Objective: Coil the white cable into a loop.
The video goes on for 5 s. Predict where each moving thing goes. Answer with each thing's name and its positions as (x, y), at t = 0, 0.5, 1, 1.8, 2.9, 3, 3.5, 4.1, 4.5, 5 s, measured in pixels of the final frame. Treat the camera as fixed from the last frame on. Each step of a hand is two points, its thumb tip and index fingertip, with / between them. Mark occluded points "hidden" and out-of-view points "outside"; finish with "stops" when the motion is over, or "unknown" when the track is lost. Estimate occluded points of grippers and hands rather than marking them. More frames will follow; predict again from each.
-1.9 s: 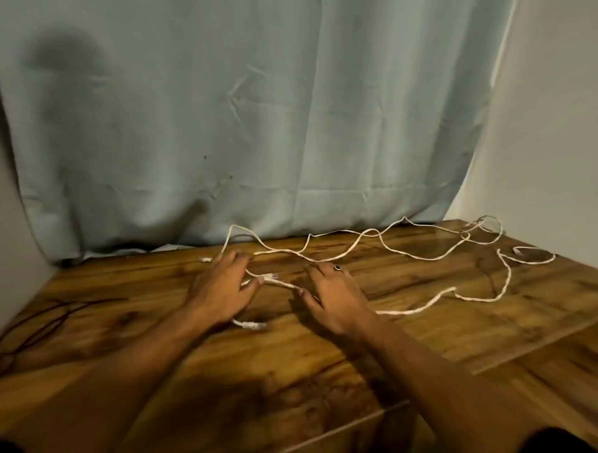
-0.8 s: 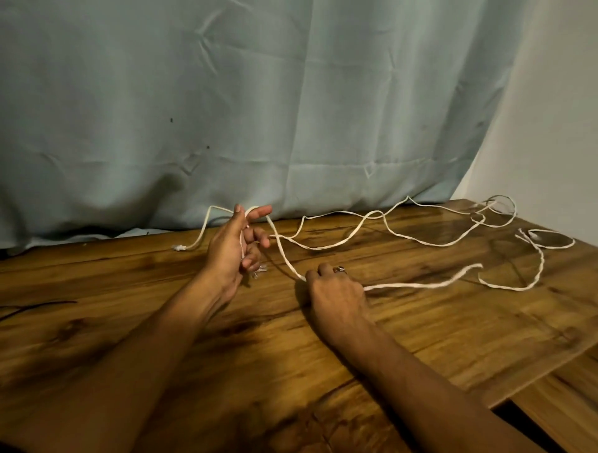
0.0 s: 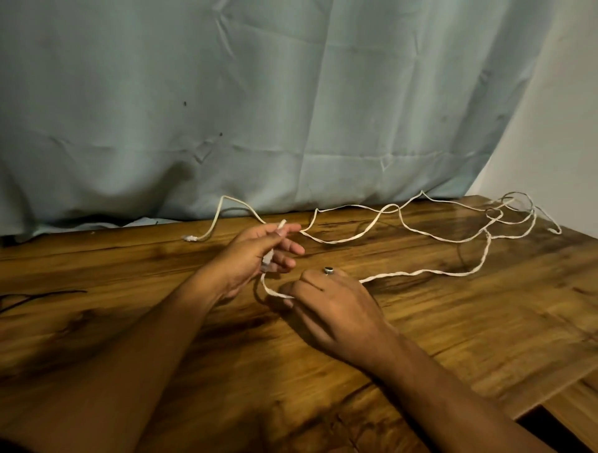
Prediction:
white cable: (430, 272) (443, 309) (426, 284) (388, 275) (393, 273) (317, 220) (275, 251) (279, 268) (294, 266) (314, 260)
left hand: (286, 230)/(300, 228) (314, 241)/(331, 265) (290, 227)/(290, 240) (273, 216)/(277, 230) (297, 221)/(295, 233) (284, 210)/(283, 218) (275, 211)/(281, 221) (294, 240)/(300, 254) (307, 256)/(309, 268) (313, 241)/(315, 257)
right hand: (290, 298)/(286, 289) (343, 249)/(334, 235) (309, 277)/(308, 267) (293, 303)/(286, 290) (326, 247)/(321, 224) (343, 243)/(339, 219) (298, 284)/(302, 277) (310, 275)/(300, 259) (327, 245)/(325, 236) (334, 237)/(334, 242)

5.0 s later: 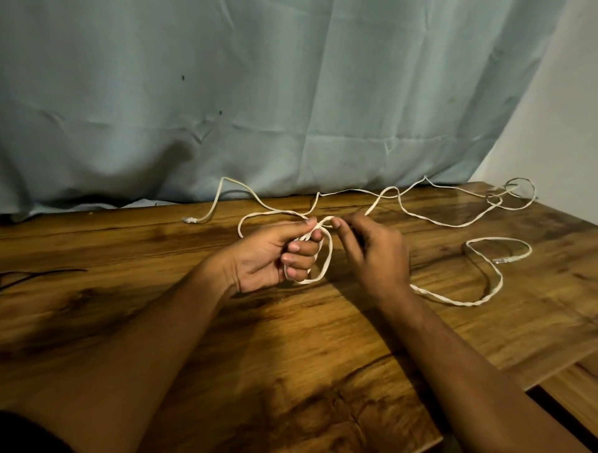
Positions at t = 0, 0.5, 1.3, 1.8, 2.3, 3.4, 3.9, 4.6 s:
white cable: (316, 243) (266, 224) (278, 247) (291, 253) (310, 242) (277, 241) (304, 249) (297, 216)
left hand: (316, 222)/(318, 239) (267, 192)/(267, 197) (292, 225)/(300, 240) (302, 238)/(304, 253) (313, 208)/(314, 224) (283, 219)/(295, 228) (315, 235)/(319, 254) (294, 187)/(297, 195)
right hand: (337, 219)/(337, 225) (319, 265)/(305, 222) (315, 251)/(312, 245) (342, 218)/(341, 210) (340, 227)/(336, 225) (308, 248)/(304, 236) (361, 206)/(370, 209) (325, 237)/(311, 233)

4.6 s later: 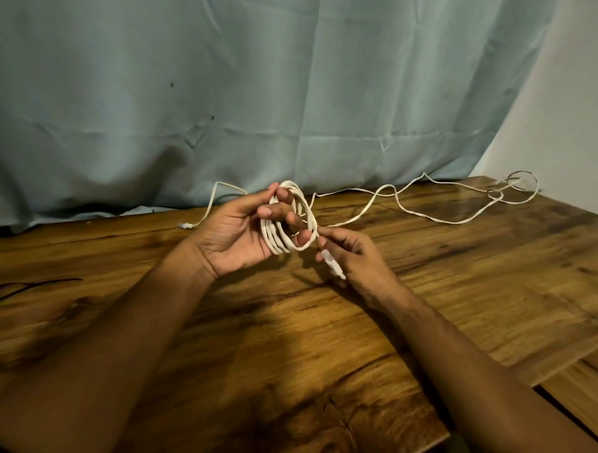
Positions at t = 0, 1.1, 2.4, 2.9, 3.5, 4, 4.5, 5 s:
white cable: (287, 219) (282, 231) (295, 245) (289, 272) (281, 276) (293, 266) stops
left hand: (282, 190)/(284, 198) (284, 208)/(297, 211) (297, 216)/(301, 234) (302, 238)/(303, 259) (301, 234)/(287, 266) (309, 234)/(306, 254) (294, 241)/(288, 238) (299, 247)/(288, 251)
right hand: (318, 239)/(304, 235) (296, 254)/(288, 245) (330, 221)/(329, 201) (302, 251)/(291, 219) (293, 263)/(285, 241) (304, 247)/(313, 247) (304, 246)/(309, 237) (301, 253)/(312, 250)

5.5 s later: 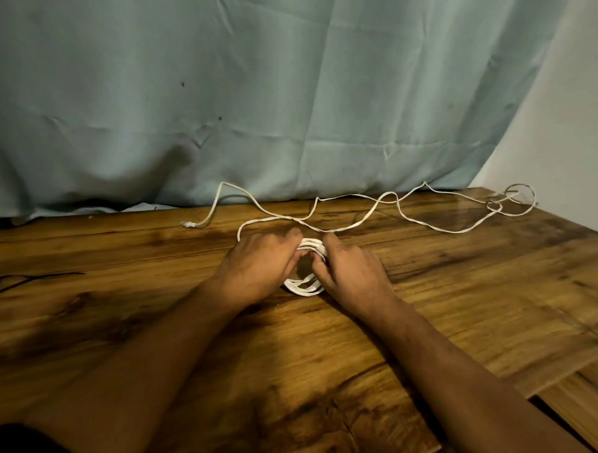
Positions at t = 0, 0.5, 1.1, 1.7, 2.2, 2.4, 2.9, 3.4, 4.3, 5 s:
left hand: (306, 249)/(299, 238) (303, 253)/(296, 244) (308, 253)/(302, 259) (300, 248)/(298, 248) (299, 248)/(295, 252) (310, 252)/(299, 264) (312, 256)/(308, 266) (292, 250)/(285, 245) (297, 255)/(292, 258) (299, 254)/(297, 265)
right hand: (310, 253)/(322, 250) (310, 257)/(317, 266) (312, 250)/(318, 262) (305, 246)/(300, 262) (305, 247)/(301, 262) (314, 253)/(322, 256) (315, 252)/(318, 263) (303, 255)/(305, 260) (311, 253)/(318, 251) (307, 256)/(315, 255)

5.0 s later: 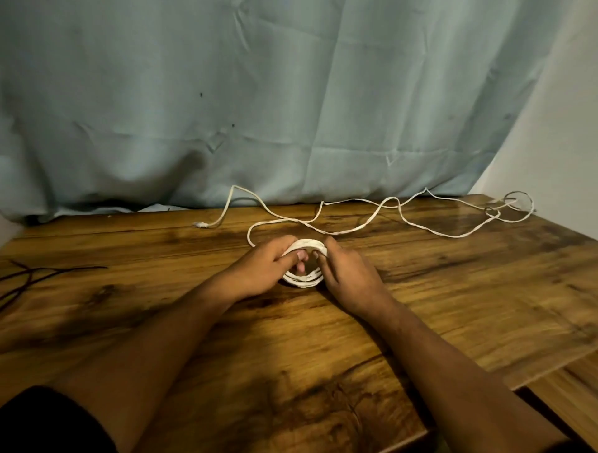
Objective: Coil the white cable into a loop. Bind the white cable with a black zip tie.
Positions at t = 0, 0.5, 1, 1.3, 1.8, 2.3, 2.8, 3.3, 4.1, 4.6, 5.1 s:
white cable: (305, 263) (258, 267) (67, 235) (24, 222) (33, 241) (42, 242) (47, 240) (78, 239) (147, 252) (194, 231) (253, 241)
black zip tie: (42, 278) (42, 278) (42, 278) (42, 278) (29, 288) (34, 297) (70, 290) (107, 278) (227, 249) (264, 292) (298, 304)
left hand: (307, 253)/(305, 264) (255, 238)/(262, 262) (37, 213)/(57, 231) outside/(16, 218) outside/(25, 234) (7, 221)/(36, 236) (15, 219)/(40, 234) (48, 219)/(72, 237) (127, 231)/(147, 248) (177, 207)/(193, 226) (238, 224)/(249, 242)
right hand: (314, 256)/(322, 255) (268, 252)/(276, 254) (125, 276)/(130, 263) (79, 280)/(83, 271) (112, 257)/(120, 262) (171, 266)/(167, 262) (181, 265)/(185, 250) (184, 260)/(187, 259) (275, 231)/(274, 229) (269, 241)/(269, 236) (256, 252)/(254, 251)

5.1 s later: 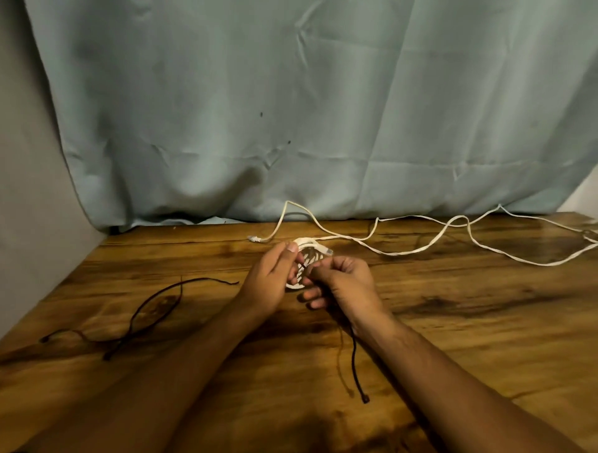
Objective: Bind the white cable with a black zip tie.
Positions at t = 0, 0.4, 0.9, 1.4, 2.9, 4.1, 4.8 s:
white cable: (306, 261) (310, 263) (312, 266) (305, 264) (308, 272) (316, 279) (319, 284)
black zip tie: (352, 332) (337, 324) (342, 310) (330, 294) (332, 290) (331, 307) (334, 313)
left hand: (292, 242)/(303, 261) (298, 248)/(304, 259) (304, 249)/(312, 265) (296, 246)/(302, 256) (304, 254)/(307, 254) (315, 262)/(317, 260) (320, 265)/(325, 267)
right hand: (309, 271)/(307, 270) (314, 269)/(310, 262) (311, 264)/(323, 260) (308, 275)/(312, 269) (348, 237)/(346, 226) (330, 250)/(326, 244) (330, 257)/(334, 253)

